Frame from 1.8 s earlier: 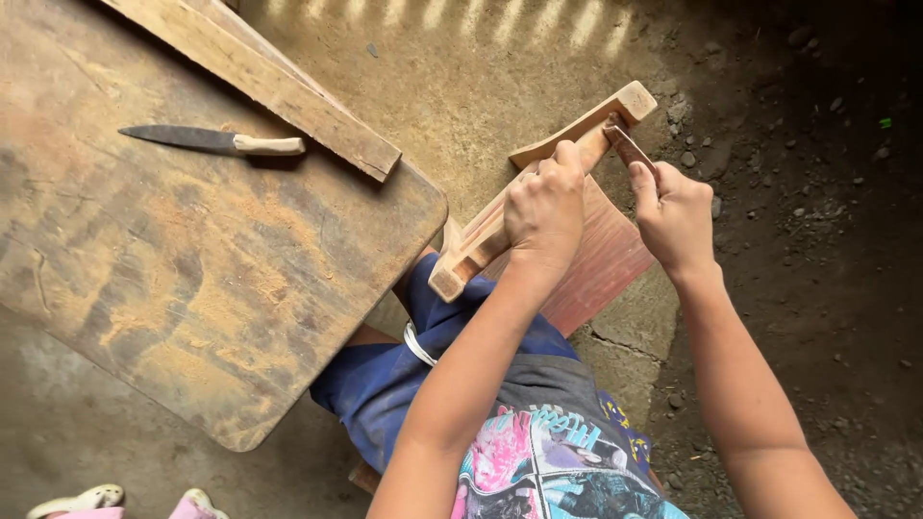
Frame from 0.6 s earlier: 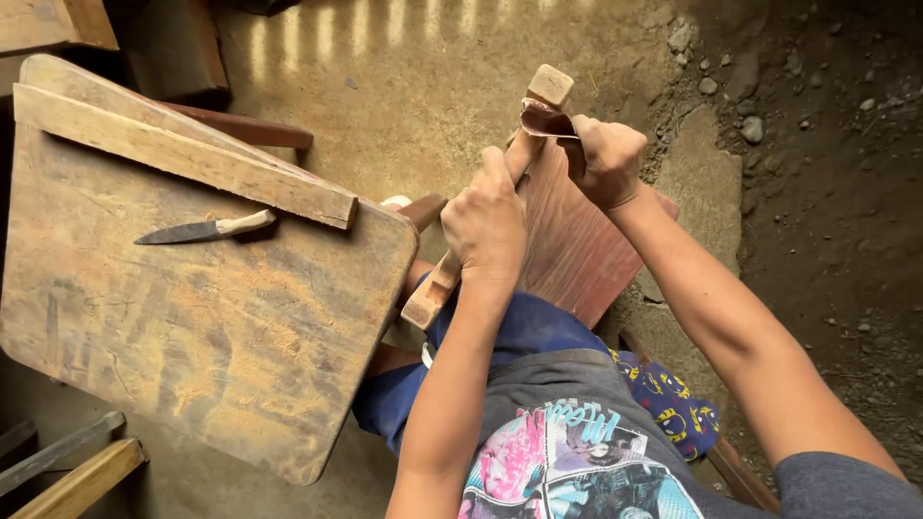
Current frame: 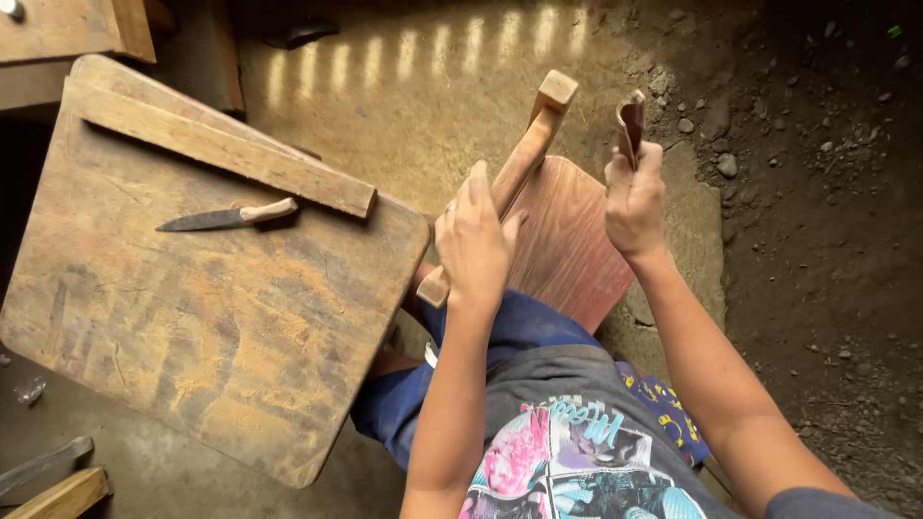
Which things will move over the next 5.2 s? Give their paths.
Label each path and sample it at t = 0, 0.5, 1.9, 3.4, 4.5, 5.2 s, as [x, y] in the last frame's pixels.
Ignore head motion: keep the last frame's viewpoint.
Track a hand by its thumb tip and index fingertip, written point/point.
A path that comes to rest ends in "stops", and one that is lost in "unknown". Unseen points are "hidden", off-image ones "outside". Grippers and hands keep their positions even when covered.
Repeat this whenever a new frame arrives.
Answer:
small worn reddish folded sandpaper: [632, 130] [555, 124] [556, 137] [550, 139] [545, 139] [594, 130]
left hand: [525, 217]/[480, 165] [495, 224]/[478, 221] [487, 210]/[485, 229] [482, 222]/[481, 220] [502, 218]/[483, 210] [544, 212]/[491, 161]
right hand: [616, 156]/[616, 155] [544, 152]/[548, 155] [549, 167]/[562, 165] [542, 170]/[553, 175] [533, 165]/[532, 159] [606, 154]/[599, 153]

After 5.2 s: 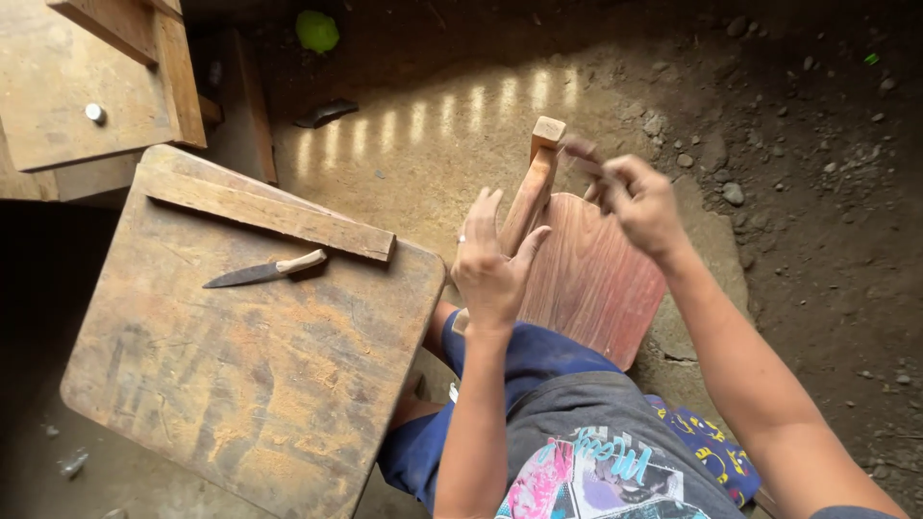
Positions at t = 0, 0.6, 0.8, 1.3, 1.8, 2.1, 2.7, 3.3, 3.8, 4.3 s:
small worn reddish folded sandpaper: [588, 161] [554, 256] [540, 283] [488, 314] [519, 367] [516, 400] [316, 311] [319, 322] stops
left hand: [548, 231]/[496, 191] [550, 257]/[541, 248] [524, 297]/[526, 291] [471, 380]/[454, 343] [518, 403]/[509, 398] [523, 438]/[505, 416] [293, 336]/[283, 333] [226, 475]/[224, 456] outside outside
right hand: [600, 179]/[593, 179] [556, 268]/[544, 245] [541, 303]/[524, 279] [486, 315]/[478, 297] [532, 377]/[521, 368] [537, 405]/[529, 405] [400, 308]/[414, 312] [378, 316]/[387, 312] [339, 468]/[354, 458] outside

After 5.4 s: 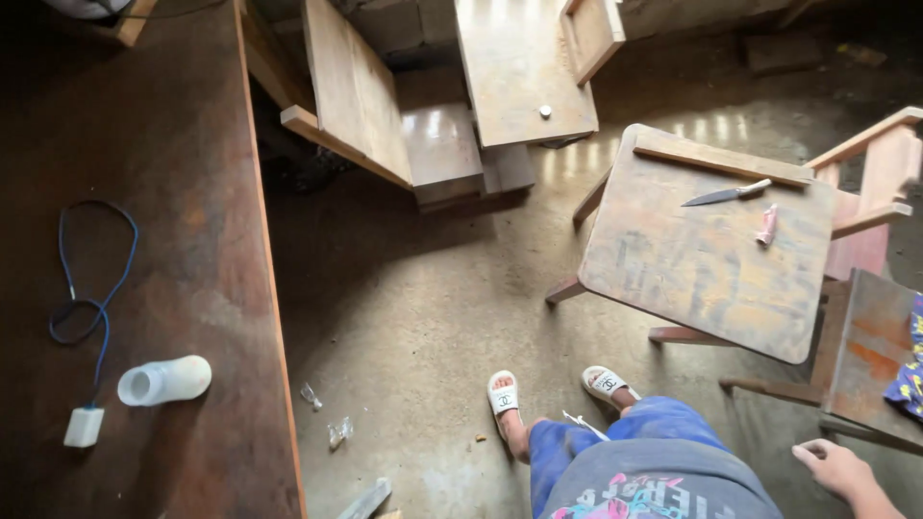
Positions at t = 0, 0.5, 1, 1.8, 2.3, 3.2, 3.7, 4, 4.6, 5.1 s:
long brown rolled sandpaper sheet: hidden hidden hidden outside outside [844, 180] [787, 230] [792, 246] outside outside
right hand: [793, 449]/[798, 456] [734, 435]/[734, 439] [734, 456]/[729, 458] outside outside [880, 162]/[885, 137] [809, 227]/[785, 233] [808, 254]/[802, 246] outside outside

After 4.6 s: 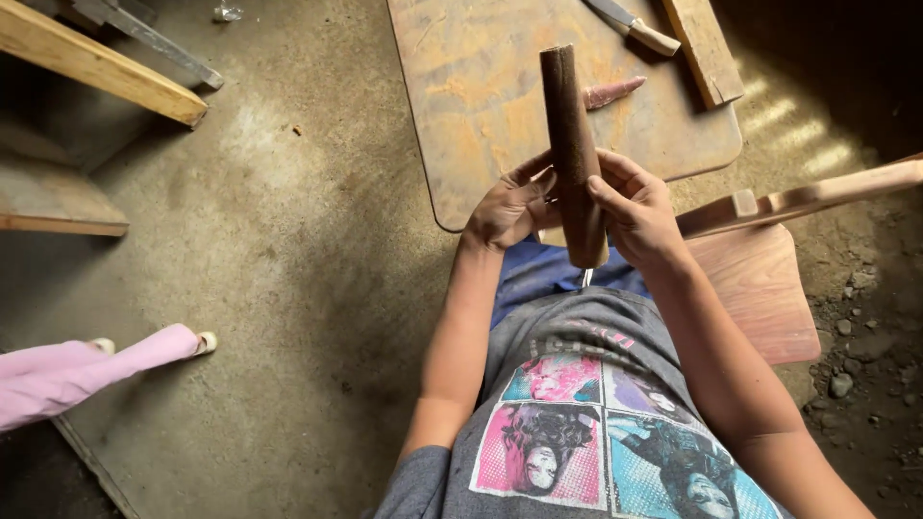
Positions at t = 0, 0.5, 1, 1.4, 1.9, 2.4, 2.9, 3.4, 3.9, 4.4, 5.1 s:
long brown rolled sandpaper sheet: [574, 156] [580, 160] [546, 171] [545, 164] [546, 160] [544, 156] [549, 147] [544, 143] [542, 155] [608, 209] [815, 233]
left hand: [554, 173]/[562, 149] [578, 188]/[576, 173] [549, 167]/[563, 158] [552, 171]/[552, 165] [531, 170]/[531, 168] [529, 173]/[520, 165] [527, 152]/[513, 157] [521, 156]/[513, 149] [524, 163]/[515, 165] [618, 197]/[612, 204] [848, 132]/[860, 165]
right hand: [586, 180]/[587, 149] [593, 199]/[639, 178] [576, 166]/[567, 158] [572, 169]/[566, 165] [566, 162]/[568, 159] [568, 156]/[570, 151] [573, 149]/[576, 144] [565, 147]/[575, 141] [572, 153]/[567, 142] [632, 229]/[613, 228] [811, 259]/[778, 269]

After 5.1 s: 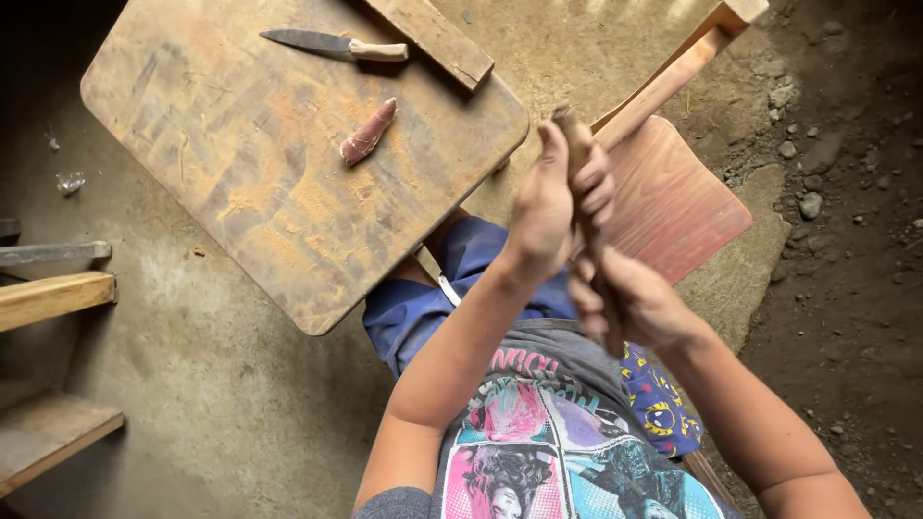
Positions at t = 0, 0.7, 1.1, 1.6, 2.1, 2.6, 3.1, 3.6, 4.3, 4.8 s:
long brown rolled sandpaper sheet: [590, 231] [712, 111] [715, 100] [717, 83] [708, 46] [715, 115] [715, 92] [717, 64] [709, 53] [720, 71]
left hand: [548, 124]/[592, 140] [542, 217]/[533, 190] [648, 97]/[644, 92] [674, 69]/[649, 97] [654, 75]/[648, 97] [639, 89]/[645, 97] [638, 86]/[645, 96] [638, 84]/[642, 102] [644, 81]/[641, 103] [665, 113]/[640, 103]
right hand: [608, 249]/[586, 270] [709, 117]/[711, 121] [717, 105]/[727, 122] [710, 78]/[734, 92] [706, 51]/[726, 72] [714, 112]/[724, 134] [713, 94]/[721, 116] [708, 75]/[697, 105] [706, 59]/[724, 82] [703, 74]/[738, 88]

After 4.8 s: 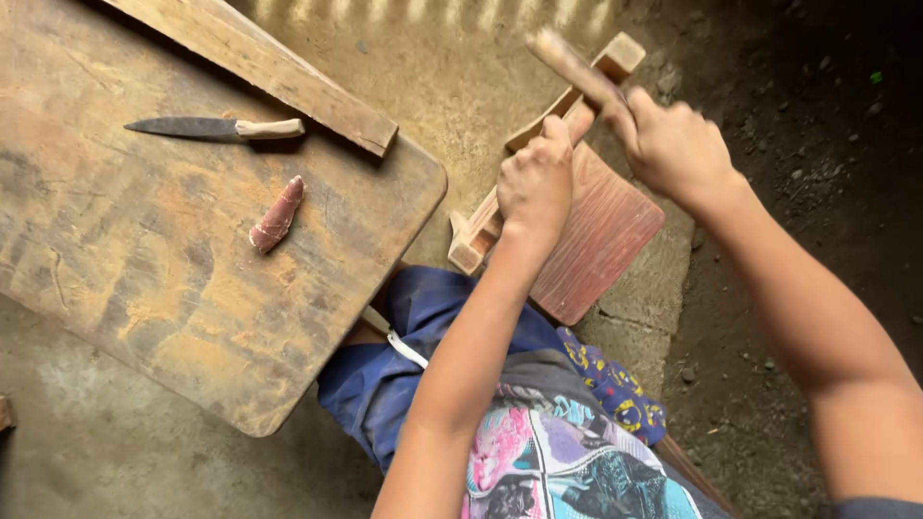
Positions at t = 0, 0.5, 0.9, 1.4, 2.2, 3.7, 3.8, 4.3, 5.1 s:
long brown rolled sandpaper sheet: [620, 110] [629, 96] [625, 94] [667, 119] [643, 107] [652, 121] [654, 138] [617, 114] [642, 127]
left hand: [578, 150]/[553, 146] [555, 124]/[555, 147] [566, 127]/[556, 149] [553, 122]/[560, 143] [546, 130]/[558, 146] [554, 139]/[559, 146] [557, 140]/[561, 147] [546, 151]/[554, 151] [553, 150]/[557, 150]
right hand: [606, 116]/[639, 122] [628, 102]/[658, 118] [627, 97]/[654, 117] [658, 122]/[667, 115] [630, 100]/[659, 136] [634, 117]/[659, 139] [635, 126]/[655, 150] [616, 115]/[628, 133] [631, 118]/[644, 129]

